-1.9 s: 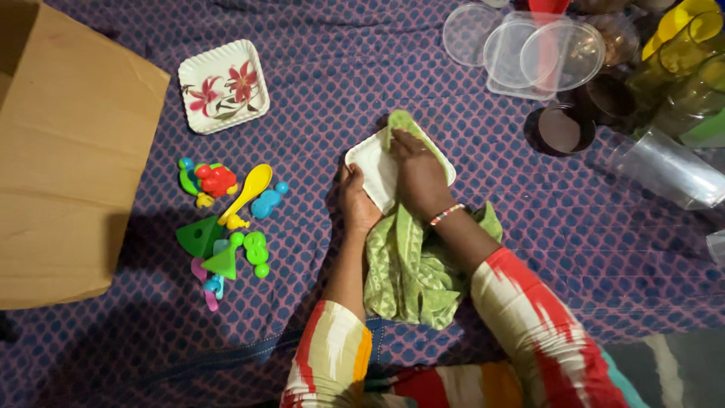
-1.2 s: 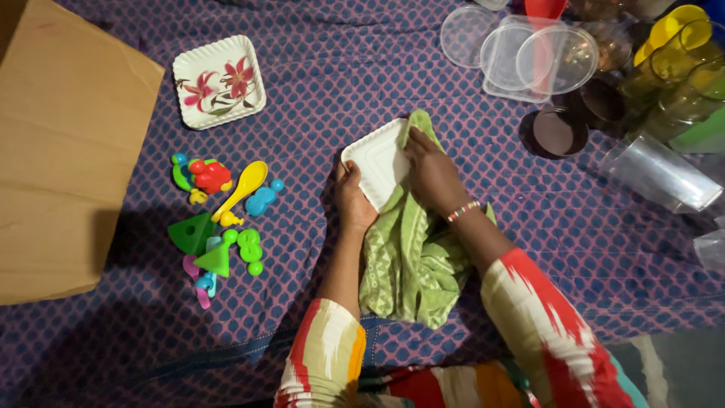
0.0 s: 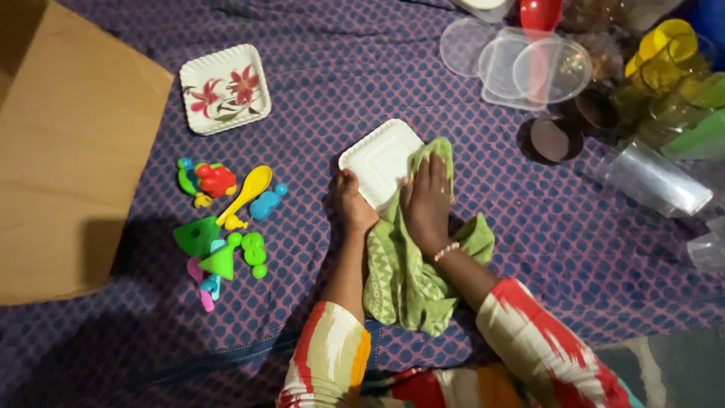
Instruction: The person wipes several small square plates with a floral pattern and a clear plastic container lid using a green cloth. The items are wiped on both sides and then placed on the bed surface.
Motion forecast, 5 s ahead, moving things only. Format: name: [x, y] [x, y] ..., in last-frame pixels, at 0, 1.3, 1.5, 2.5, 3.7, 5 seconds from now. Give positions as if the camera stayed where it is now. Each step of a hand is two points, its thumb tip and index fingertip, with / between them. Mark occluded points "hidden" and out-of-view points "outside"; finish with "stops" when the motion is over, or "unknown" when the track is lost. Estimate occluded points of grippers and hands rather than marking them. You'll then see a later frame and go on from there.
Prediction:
green patterned cloth: [412, 266] [409, 270] [407, 268] [430, 244] [442, 251] [416, 265]
square floral plate: [387, 167] [231, 95] stops
round clear plastic lid: [515, 67] [515, 67] [515, 67] [515, 67] [439, 112] [415, 163]
left hand: [347, 170]/[360, 158] [249, 128]/[252, 114] [250, 129]/[248, 121] [430, 129]/[435, 119] [408, 123]/[409, 129] [373, 150]/[381, 164]
right hand: [405, 180]/[425, 159] [401, 189]/[397, 178] [400, 189]/[395, 178] [469, 159]/[471, 139] [480, 151]/[487, 147] [396, 185]/[392, 164]

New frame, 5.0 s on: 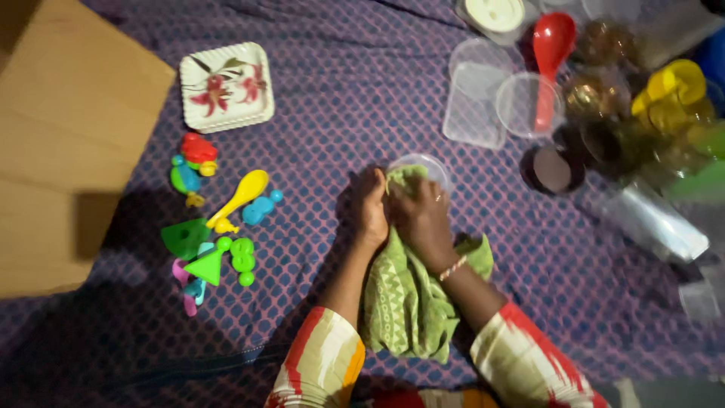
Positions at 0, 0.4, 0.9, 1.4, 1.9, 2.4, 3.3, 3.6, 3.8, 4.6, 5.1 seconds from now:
round clear plastic lid: [417, 185] [417, 193] [398, 178] [406, 181] [409, 182] [403, 182] [419, 186] [408, 187] [406, 186] [415, 184] [411, 191]
left hand: [376, 168]/[382, 182] [387, 183]/[402, 177] [363, 177]/[385, 160] [369, 177]/[387, 167] [371, 177]/[392, 162] [371, 179]/[391, 166] [379, 179]/[398, 172] [377, 180]/[401, 173] [370, 177]/[401, 168] [371, 176]/[403, 171] [387, 180]/[398, 176]
right hand: [397, 206]/[395, 185] [413, 198]/[413, 171] [413, 224]/[415, 211] [395, 217]/[391, 192] [388, 228]/[384, 211] [414, 199]/[410, 171] [393, 211]/[394, 183] [425, 196]/[431, 175] [430, 212]/[427, 190] [388, 219]/[383, 191] [417, 220]/[423, 196]

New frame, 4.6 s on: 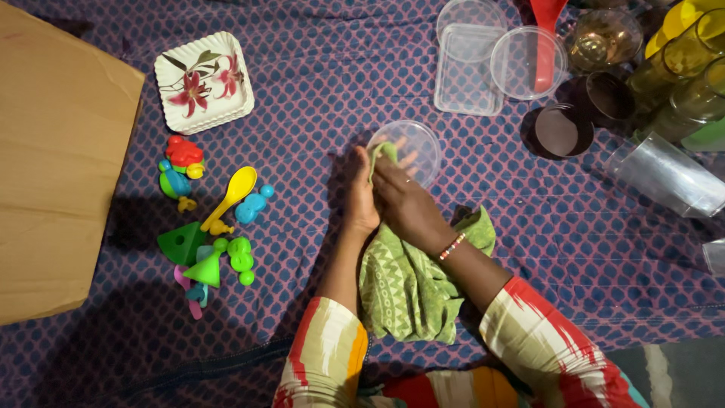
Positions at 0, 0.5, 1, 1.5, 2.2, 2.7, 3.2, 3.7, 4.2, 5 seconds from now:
green patterned cloth: [410, 281] [410, 275] [405, 293] [405, 284] [404, 282] [408, 267] [398, 262] [410, 278] [405, 282] [407, 273]
round clear plastic lid: [403, 156] [401, 164] [389, 158] [398, 157] [367, 147] [386, 137] [377, 147] [397, 152] [387, 148] [395, 175]
left hand: [355, 154]/[390, 144] [374, 155]/[386, 149] [351, 158]/[370, 141] [359, 158]/[376, 149] [339, 154]/[345, 133] [342, 144]/[315, 124] [359, 154]/[370, 139] [357, 152]/[372, 153] [346, 156]/[360, 148] [392, 188]/[392, 154]
right hand: [377, 197]/[369, 168] [410, 194]/[413, 168] [379, 215]/[374, 201] [381, 194]/[376, 174] [389, 203]/[390, 176] [420, 159]/[424, 154] [423, 160]/[426, 131] [375, 193]/[384, 150] [363, 206]/[368, 170] [395, 176]/[387, 145]

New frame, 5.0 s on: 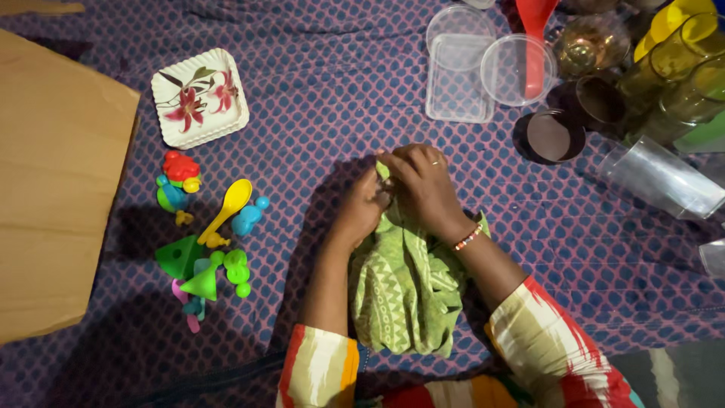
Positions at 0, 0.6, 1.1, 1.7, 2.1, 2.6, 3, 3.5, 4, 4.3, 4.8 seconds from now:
green patterned cloth: [406, 281] [406, 271] [404, 272] [408, 280] [407, 291] [402, 282] [413, 281] [416, 280] [427, 274] [415, 268] [417, 285]
round clear plastic lid: [391, 184] [379, 176] [375, 167] [370, 178] [391, 179] [287, 148] [252, 159] [239, 157] stops
round clear plastic lid: [518, 69] [518, 69] [518, 69] [518, 69] [518, 69] [518, 69] [518, 69] [518, 69] [518, 68] [401, 118] [377, 160]
left hand: [390, 195]/[390, 160] [374, 173]/[382, 169] [358, 166]/[363, 153] [339, 166]/[350, 150] [358, 171]/[369, 159] [297, 173]/[296, 139] [292, 169]/[272, 149] [413, 128]/[415, 103] [494, 99]/[500, 97] [384, 126]/[389, 116] [331, 167]/[342, 165]
right hand: [392, 184]/[382, 153] [411, 162]/[416, 161] [404, 162]/[402, 161] [395, 174]/[404, 157] [366, 205]/[370, 160] [385, 187]/[380, 166] [393, 191]/[386, 172] [401, 189]/[402, 168] [405, 184]/[405, 168] [412, 182]/[412, 155] [417, 181]/[419, 158]

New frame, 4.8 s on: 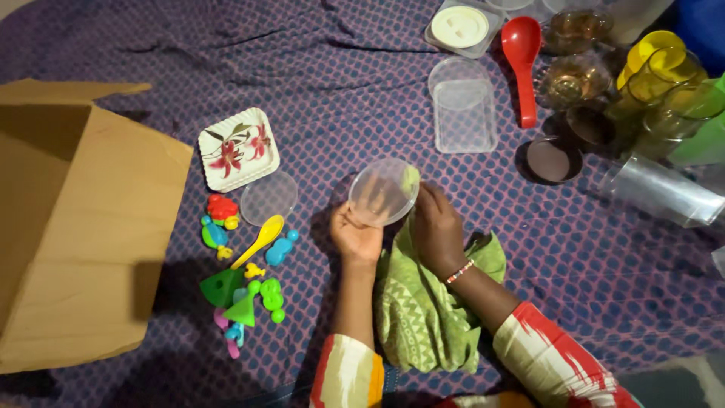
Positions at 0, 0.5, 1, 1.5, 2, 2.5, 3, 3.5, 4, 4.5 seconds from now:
green patterned cloth: [428, 304] [417, 305] [414, 305] [415, 316] [414, 309] [411, 322] [417, 304] [418, 297] [417, 307] [417, 306]
round clear plastic lid: [384, 193] [393, 200] [385, 208] [383, 204] [385, 208] [379, 206] [404, 212] [386, 209] [384, 225] [371, 220]
left hand: [343, 202]/[353, 199] [348, 205]/[370, 196] [356, 201]/[365, 185] [338, 201]/[366, 193] [362, 201]/[371, 186] [336, 206]/[355, 193] [407, 223]/[407, 202] [371, 205]/[373, 185] [370, 207]/[378, 199] [357, 203]/[362, 206]
right hand: [420, 208]/[419, 187] [375, 227]/[367, 208] [389, 217]/[387, 189] [373, 243]/[363, 222] [390, 216]/[391, 188] [371, 243]/[363, 218] [408, 199]/[404, 183] [413, 186]/[418, 195] [404, 199]/[408, 206] [398, 202]/[405, 208]

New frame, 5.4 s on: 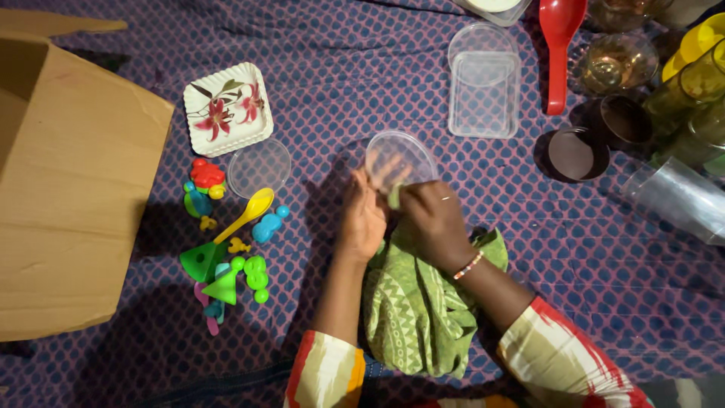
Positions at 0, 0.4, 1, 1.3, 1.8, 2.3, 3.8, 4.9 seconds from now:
round clear plastic lid: [401, 165] [396, 176] [408, 182] [407, 182] [402, 189] [403, 183] [400, 179] [394, 190]
left hand: [353, 176]/[379, 153] [363, 179]/[379, 171] [368, 181]/[382, 182] [374, 183]/[388, 180] [389, 196]/[392, 180] [365, 180]/[384, 176] [364, 179]/[377, 178] [357, 183]/[369, 174]
right hand: [406, 212]/[400, 194] [435, 181]/[440, 160] [386, 226]/[375, 197] [392, 222]/[378, 189] [409, 208]/[418, 177] [400, 231]/[390, 203] [384, 227]/[372, 202] [395, 237]/[385, 210]

